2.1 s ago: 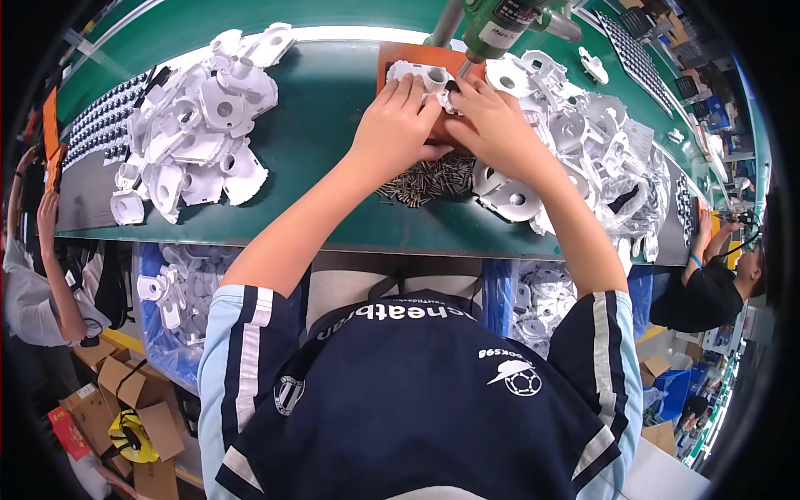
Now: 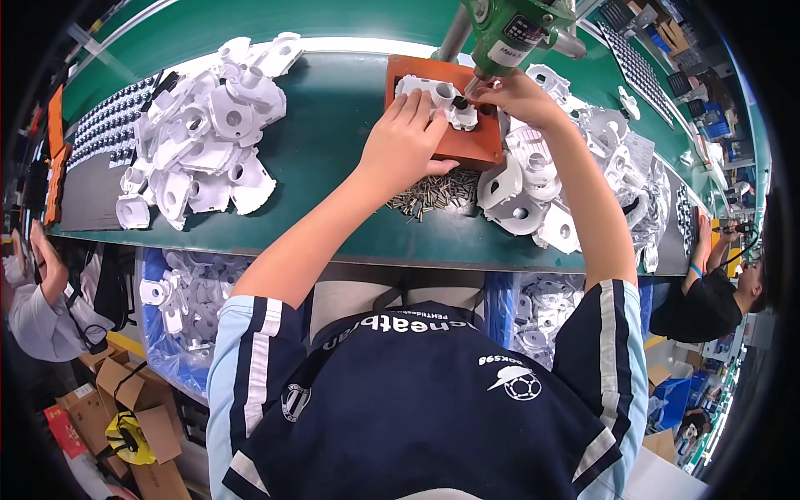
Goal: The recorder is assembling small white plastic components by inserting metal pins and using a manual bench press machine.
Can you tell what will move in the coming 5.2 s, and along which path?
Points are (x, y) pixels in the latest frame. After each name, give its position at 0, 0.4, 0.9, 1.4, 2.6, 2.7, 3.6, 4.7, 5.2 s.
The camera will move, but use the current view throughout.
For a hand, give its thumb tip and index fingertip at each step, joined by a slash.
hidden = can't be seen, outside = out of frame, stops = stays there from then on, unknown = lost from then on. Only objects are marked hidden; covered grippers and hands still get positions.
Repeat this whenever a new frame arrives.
metal press lever with red grip: hidden hidden hidden hidden (671, 81) (581, 120) (578, 12) stops
white plastic housing assembly: (438, 100) (440, 99) (439, 100) (440, 98) (465, 97) (433, 99) (423, 34) (575, 65) (575, 65)
white plastic housing half with socket: (251, 185) (251, 185) (251, 185) (251, 185) (251, 185) (251, 185) hidden (243, 176) (285, 175)
white plastic housing half with pegs: hidden hidden hidden hidden hidden hidden hidden (617, 118) (500, 206)
left hand: (447, 161)/(435, 113) (448, 163)/(439, 114) (447, 162)/(439, 113) (450, 164)/(441, 114) (460, 162)/(460, 116) (446, 163)/(443, 116) (408, 53)/(400, 26) (262, 177)/(242, 163) (281, 156)/(268, 154)
right hand: (471, 95)/(470, 83) (469, 92)/(478, 88) (464, 93)/(484, 83) (470, 98)/(478, 83) (725, 173)/(721, 162) (601, 270)/(618, 264) (534, 54)/(529, 37) (627, 127)/(621, 109) (515, 189)/(501, 168)

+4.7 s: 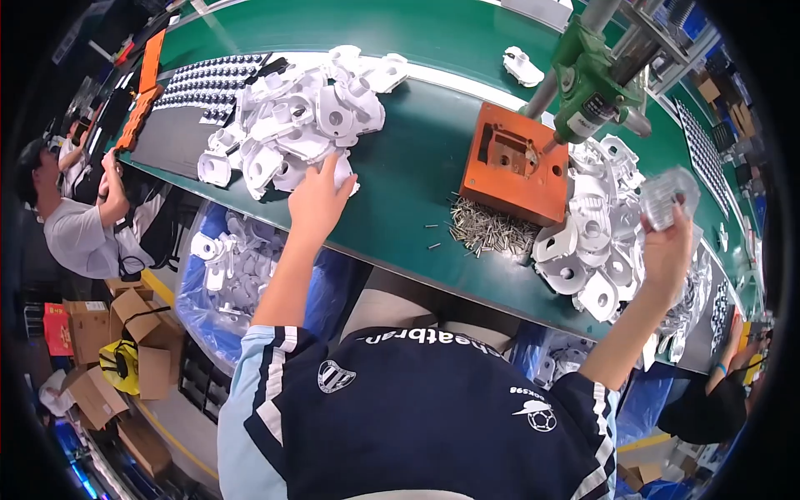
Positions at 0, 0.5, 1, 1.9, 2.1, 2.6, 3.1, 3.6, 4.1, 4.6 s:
white plastic housing half with socket: (338, 172) (369, 181) (454, 213) (531, 183) (546, 166) (530, 153) (523, 151) stops
white plastic housing half with pegs: (669, 197) (549, 260) (481, 228) (508, 182) (532, 167) (534, 165) (524, 168) (530, 171) stops
left hand: (345, 179)/(330, 161) (367, 166)/(355, 160) (438, 196)/(444, 186) (488, 193)/(493, 178) (508, 169)/(510, 161) (510, 166)/(514, 158) (512, 183)/(510, 161) (519, 194)/(515, 163) (516, 188)/(520, 164) (514, 180)/(518, 162)
right hand: (676, 207)/(674, 189) (565, 248)/(558, 226) (495, 218)/(486, 193) (623, 291)/(634, 278) (632, 303)/(636, 302) (635, 302)/(638, 304) (601, 220)/(596, 205) (539, 160)/(542, 155) (533, 182)/(538, 172) (470, 254)/(471, 248)

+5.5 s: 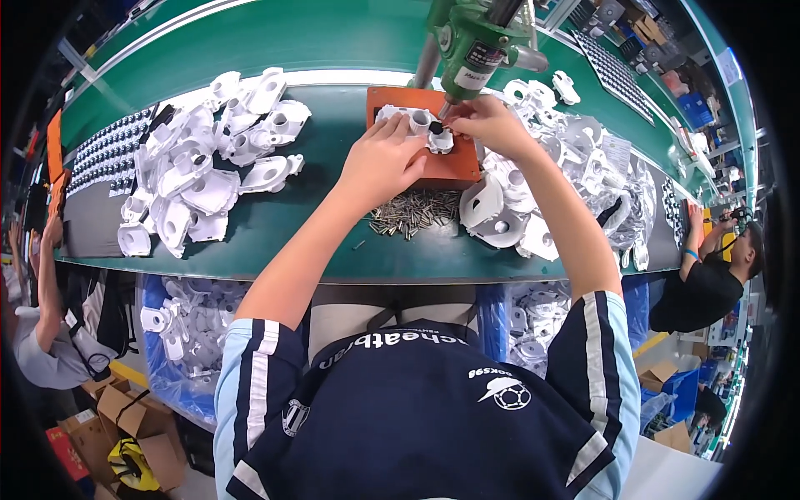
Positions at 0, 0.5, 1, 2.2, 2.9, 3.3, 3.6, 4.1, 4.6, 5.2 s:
metal press lever with red grip: (531, 22) (531, 22) (531, 22) (519, 24) (510, 24) (568, 107) (562, 96) (532, 29) stops
white plastic housing half with socket: (418, 124) (416, 124) (416, 124) (409, 124) (405, 124) (405, 123) (396, 126) (389, 89) (366, 36) (400, 26)
white plastic housing half with pegs: (439, 140) (439, 141) (440, 143) (433, 142) (426, 140) (426, 141) (415, 143) (372, 109) (373, 45) (400, 35)
left hand: (419, 156)/(419, 138) (420, 158)/(419, 138) (421, 157)/(421, 140) (447, 184)/(449, 120) (415, 185)/(410, 135) (417, 186)/(395, 125) (428, 151)/(405, 106) (385, 104)/(383, 70) (364, 49)/(358, 34) (268, 179)/(270, 159)
right hand: (453, 124)/(445, 120) (448, 126)/(441, 105) (443, 127)/(438, 101) outside outside (582, 225)/(604, 209) (668, 205)/(653, 175) (558, 5)/(539, 4) (549, 116)/(539, 107) (593, 77)/(600, 74)

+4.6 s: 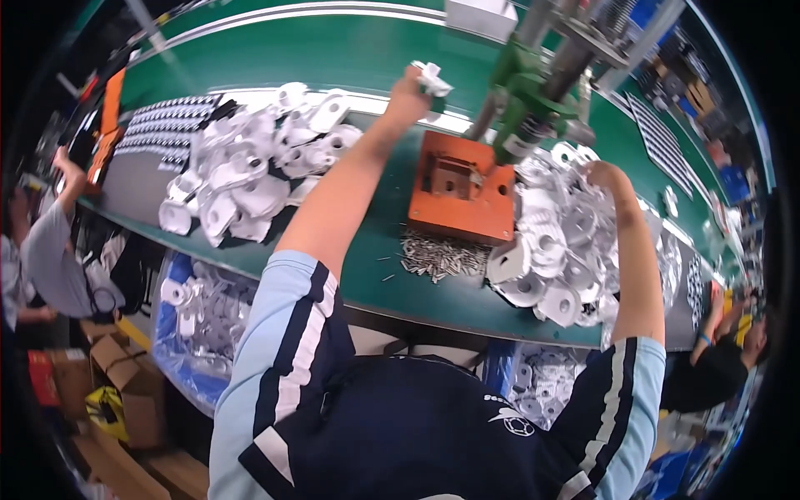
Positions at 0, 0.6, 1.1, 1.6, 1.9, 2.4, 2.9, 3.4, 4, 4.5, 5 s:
white plastic housing half with socket: (430, 79) (603, 170) stops
white plastic housing half with pegs: (435, 87) (601, 172) stops
white plastic housing half with socket: (304, 190) (328, 184) (411, 254) (405, 255) (400, 252) (404, 235) (413, 248) (392, 187) (462, 165) (463, 168) (455, 171)
white plastic housing half with pegs: hidden (628, 147) (438, 261) (426, 264) (441, 248) (441, 247) (439, 251) (434, 213) (484, 184) (484, 190) (476, 191)
small black wheel: hidden hidden hidden hidden hidden hidden hidden hidden hidden (602, 297) (612, 265)
left hand: (426, 89)/(423, 73) (316, 196)/(322, 177) (395, 210)/(415, 221) (386, 205)/(405, 224) (367, 231)/(378, 239) (406, 261)/(404, 231) (427, 281)/(418, 241) (412, 222)/(400, 198) (457, 187)/(461, 182) (458, 194)/(459, 186) (453, 197)/(451, 188)
right hand: (590, 181)/(583, 170) (637, 147)/(644, 145) (456, 263)/(442, 266) (436, 274)/(418, 268) (452, 265)/(440, 256) (455, 261)/(445, 253) (448, 265)/(440, 262) (490, 329)/(487, 312) (600, 284)/(601, 292) (610, 293)/(610, 288) (619, 271)/(617, 259)

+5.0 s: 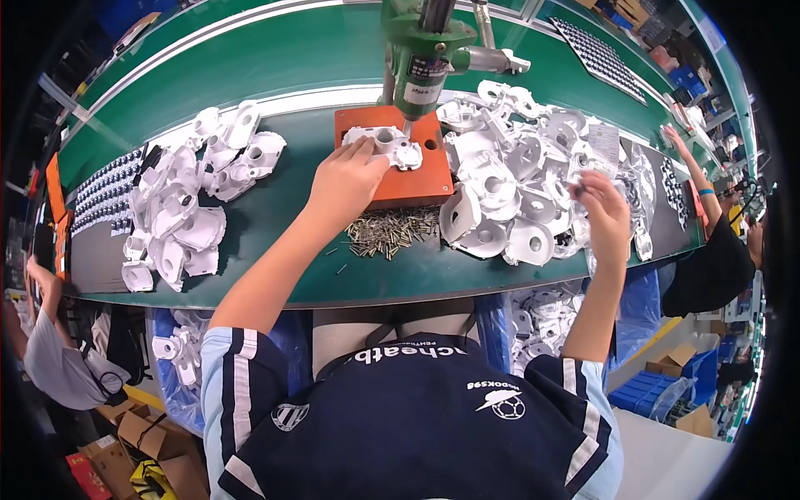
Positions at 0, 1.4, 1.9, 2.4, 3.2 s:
small black wheel: (576, 190) (405, 143) stops
left hand: (382, 168)/(378, 160) (407, 196)/(386, 158) stops
right hand: (585, 194)/(580, 182) (413, 237)/(410, 225) (407, 238)/(404, 223) (436, 204)/(438, 193) (413, 131)/(417, 127)

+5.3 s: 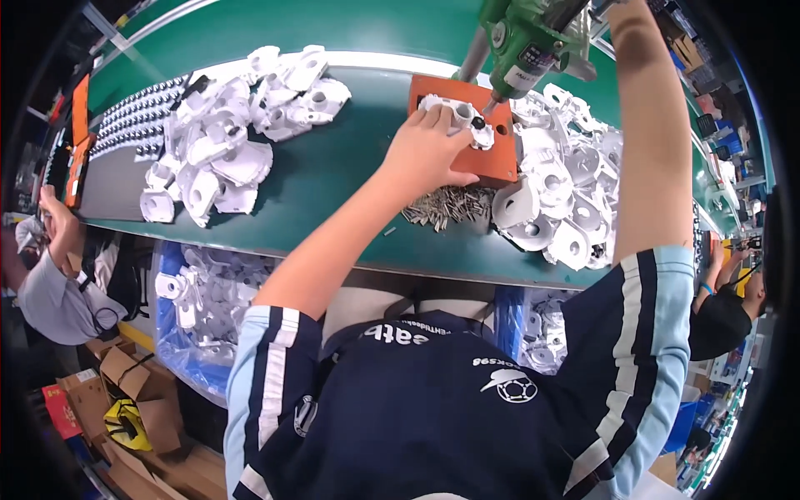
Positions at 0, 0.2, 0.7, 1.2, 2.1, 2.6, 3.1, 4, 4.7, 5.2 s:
metal press lever with red grip: (585, 27) (712, 135) (694, 80) (640, 65) (640, 65) (640, 65) (640, 65) (640, 65) hidden hidden
white plastic housing half with socket: (458, 116) (546, 115) (537, 126) (559, 106) (528, 25) stops
white plastic housing half with pegs: (480, 136) (564, 143) (552, 150) (548, 119) (532, 34) stops
white plastic housing half with socket: (326, 99) (326, 99) (326, 99) (326, 99) (378, 80) (492, 182) (507, 206) (513, 224) (565, 251) (553, 140)
white plastic housing half with pegs: hidden hidden hidden hidden (618, 142) (499, 177) (511, 202) (509, 221) (546, 262) (524, 141)
left hand: (504, 179)/(506, 139) (527, 189)/(533, 147) (507, 127)/(510, 96) (496, 113)/(508, 85) (371, 83)/(370, 66) (467, 155)/(467, 162) (479, 193)/(476, 189) (494, 228)/(485, 206) (507, 265)/(531, 248) (491, 144)/(498, 136)
right hand: (732, 170)/(724, 142) (743, 180)/(741, 175) unknown

